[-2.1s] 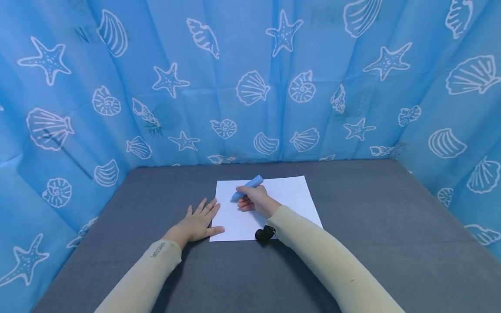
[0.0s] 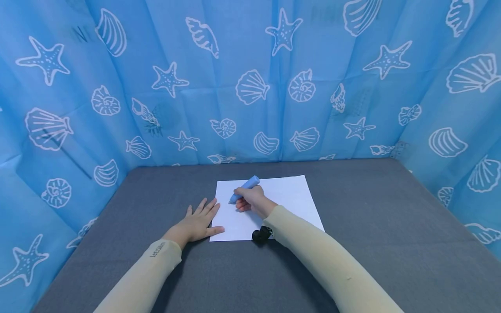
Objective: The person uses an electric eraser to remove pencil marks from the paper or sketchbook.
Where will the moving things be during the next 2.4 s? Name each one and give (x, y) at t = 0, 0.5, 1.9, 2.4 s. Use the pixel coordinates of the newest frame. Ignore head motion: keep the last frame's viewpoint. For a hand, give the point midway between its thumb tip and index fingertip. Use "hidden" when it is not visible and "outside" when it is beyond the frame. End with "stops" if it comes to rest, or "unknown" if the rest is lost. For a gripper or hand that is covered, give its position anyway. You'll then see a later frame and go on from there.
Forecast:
blue electric eraser: (245, 189) (246, 189) (328, 190) (329, 200)
right hand: (240, 195) (242, 195) (338, 185) (336, 207)

